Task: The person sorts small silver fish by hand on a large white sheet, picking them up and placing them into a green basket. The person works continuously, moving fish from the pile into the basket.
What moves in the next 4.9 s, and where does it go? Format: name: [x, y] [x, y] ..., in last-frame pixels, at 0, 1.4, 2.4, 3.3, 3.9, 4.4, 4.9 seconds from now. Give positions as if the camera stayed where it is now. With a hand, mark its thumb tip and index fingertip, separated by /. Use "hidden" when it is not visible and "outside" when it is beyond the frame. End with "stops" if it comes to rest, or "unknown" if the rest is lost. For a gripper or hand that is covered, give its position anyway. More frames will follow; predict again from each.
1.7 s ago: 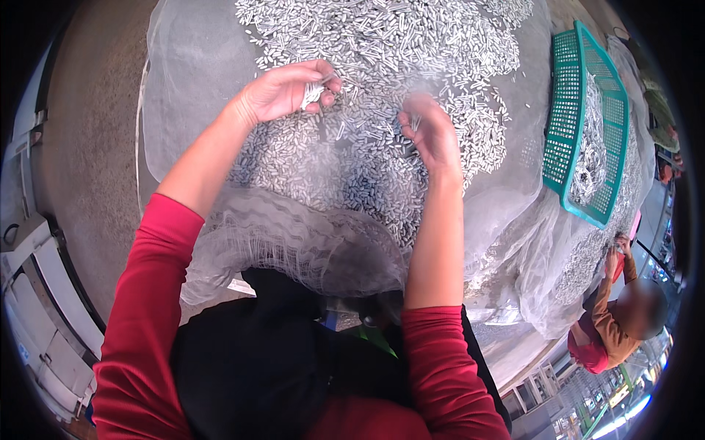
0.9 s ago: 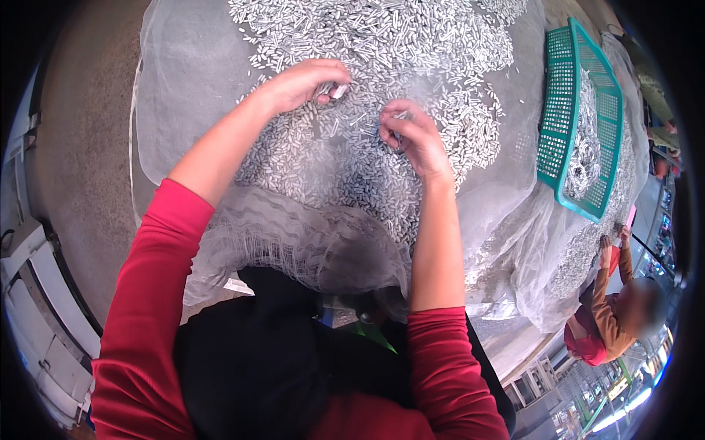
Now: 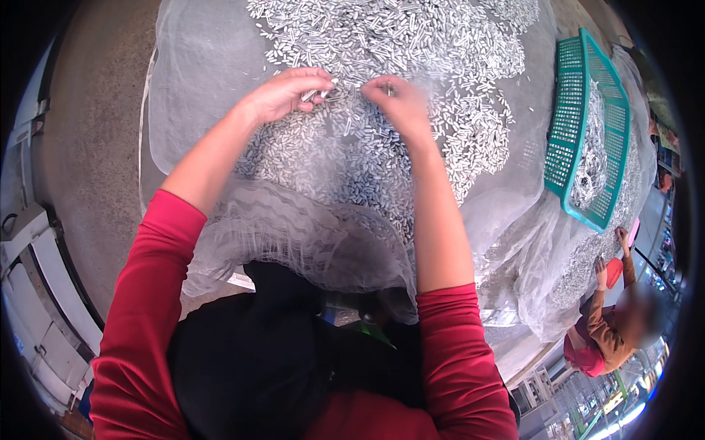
handful of small silver fish: [316, 95] [333, 104] [401, 104] hidden hidden hidden hidden
handful of small silver fish: hidden hidden hidden hidden hidden [351, 71] [370, 45]
left hand: [330, 84]/[330, 86] [352, 90]/[367, 88] [422, 110]/[427, 107] [338, 100]/[341, 93] [357, 84]/[364, 78] [351, 61]/[359, 60] [374, 49]/[370, 43]
right hand: [370, 91]/[370, 88] [394, 128]/[401, 116] [426, 99]/[399, 94] [517, 127]/[524, 115] [440, 91]/[441, 85] [433, 76]/[439, 70] [394, 72]/[404, 73]

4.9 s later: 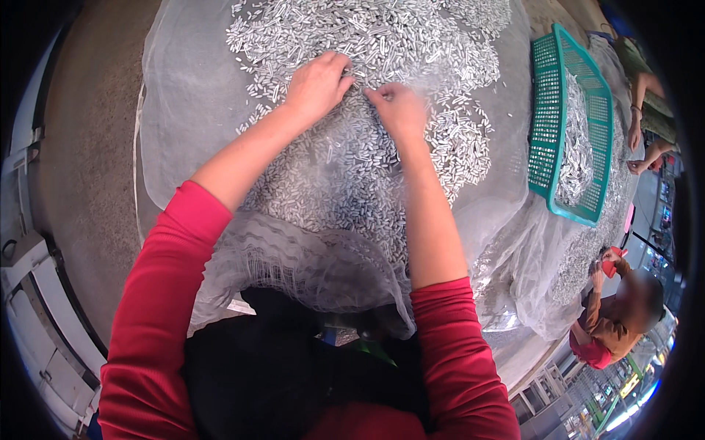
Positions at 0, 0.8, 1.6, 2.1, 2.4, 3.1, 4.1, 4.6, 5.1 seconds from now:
handful of small silver fish: [345, 71] [323, 103] [345, 116] [360, 106] [333, 108] [349, 137] [392, 126] [392, 126] hidden
left hand: [349, 75]/[345, 69] [345, 106]/[343, 110] [363, 107]/[362, 105] [371, 112]/[368, 110] [344, 99]/[348, 101] [365, 148]/[362, 145] [398, 130]/[395, 123] [405, 139]/[402, 137] [404, 142]/[399, 136]
right hand: [372, 95]/[381, 95] [396, 98]/[398, 91] [434, 126]/[428, 121] [402, 137]/[405, 129] [416, 145]/[418, 144] [415, 157]/[425, 156] [417, 154]/[422, 149] [425, 115]/[427, 115] [434, 154]/[432, 153]

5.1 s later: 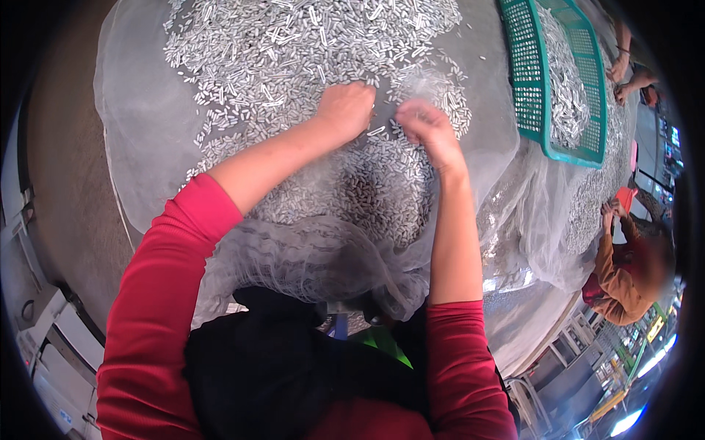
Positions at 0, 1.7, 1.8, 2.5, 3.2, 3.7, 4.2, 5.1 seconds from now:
left hand: [369, 110]/[363, 104] [304, 97]/[307, 85] [305, 99]/[308, 88] [256, 145]/[260, 136] [233, 152]/[237, 142] [231, 153]/[235, 142] stops
right hand: [401, 115]/[400, 114] [555, 86]/[574, 75] [530, 92]/[545, 78] [427, 80]/[423, 67] [411, 75]/[410, 65] [454, 60]/[438, 66] [442, 55]/[426, 55] [452, 56]/[444, 53]

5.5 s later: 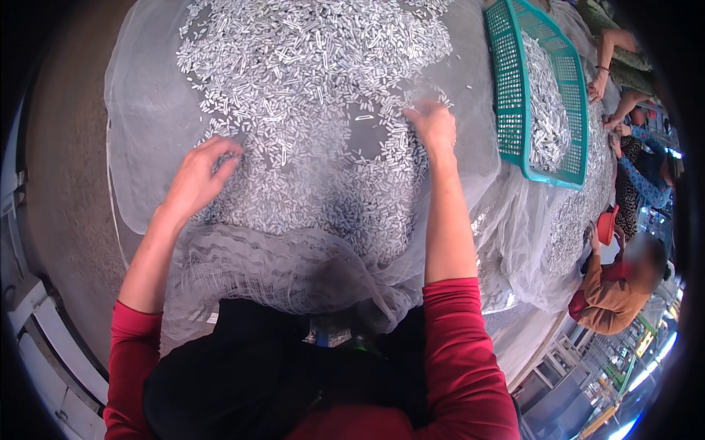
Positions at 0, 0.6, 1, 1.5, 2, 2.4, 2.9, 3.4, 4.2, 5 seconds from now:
right hand: [409, 112]/[420, 108] [553, 114]/[561, 116] [433, 109]/[433, 99] [424, 98]/[424, 94] [417, 96]/[409, 93] [403, 96]/[399, 99] [374, 119]/[374, 114] [424, 116]/[422, 114] [452, 114]/[448, 111] [539, 127]/[556, 120]

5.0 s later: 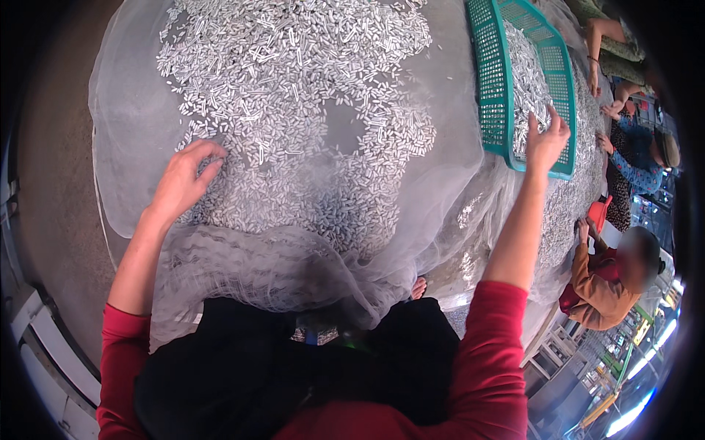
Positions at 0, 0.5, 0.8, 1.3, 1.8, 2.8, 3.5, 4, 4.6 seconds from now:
handful of small silver fish: hidden hidden hidden hidden [413, 132] [399, 135] hidden hidden [411, 116]
right hand: [524, 117]/[542, 109] [436, 118]/[436, 116] [414, 118]/[420, 120] [385, 128]/[391, 120] [418, 114]/[413, 112] [382, 131]/[390, 133] [367, 101]/[377, 99] [368, 106]/[382, 104] [401, 117]/[405, 113]

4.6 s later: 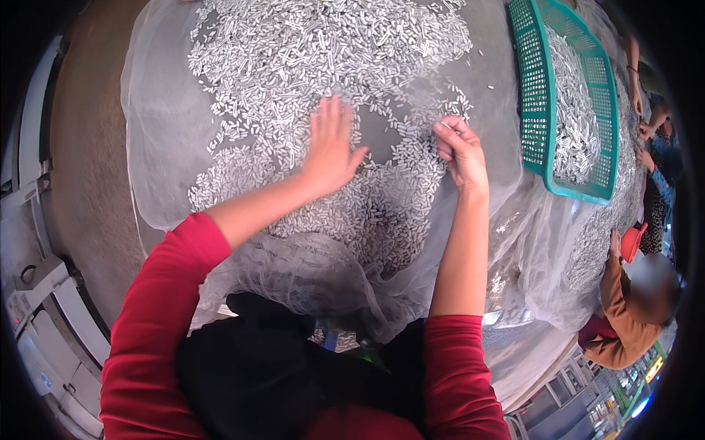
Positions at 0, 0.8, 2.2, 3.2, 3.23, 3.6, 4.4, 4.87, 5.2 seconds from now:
handful of small silver fish: [448, 128] [444, 137] [364, 128] [332, 152] [333, 151] [549, 107] hidden hidden hidden
left hand: [365, 148]/[352, 104] [313, 174]/[328, 150] [279, 166]/[287, 149] [320, 218]/[334, 210] [316, 216]/[331, 207] [301, 197]/[318, 187] [359, 225]/[381, 219] [277, 175]/[292, 164] [297, 147]/[299, 111]
right hand: [438, 127]/[442, 124] [456, 108]/[429, 110] [353, 130]/[358, 124] [329, 162]/[331, 152] [329, 160]/[331, 151] [519, 87]/[525, 88] [434, 208]/[409, 197] [439, 185]/[423, 174] [381, 160]/[364, 136]

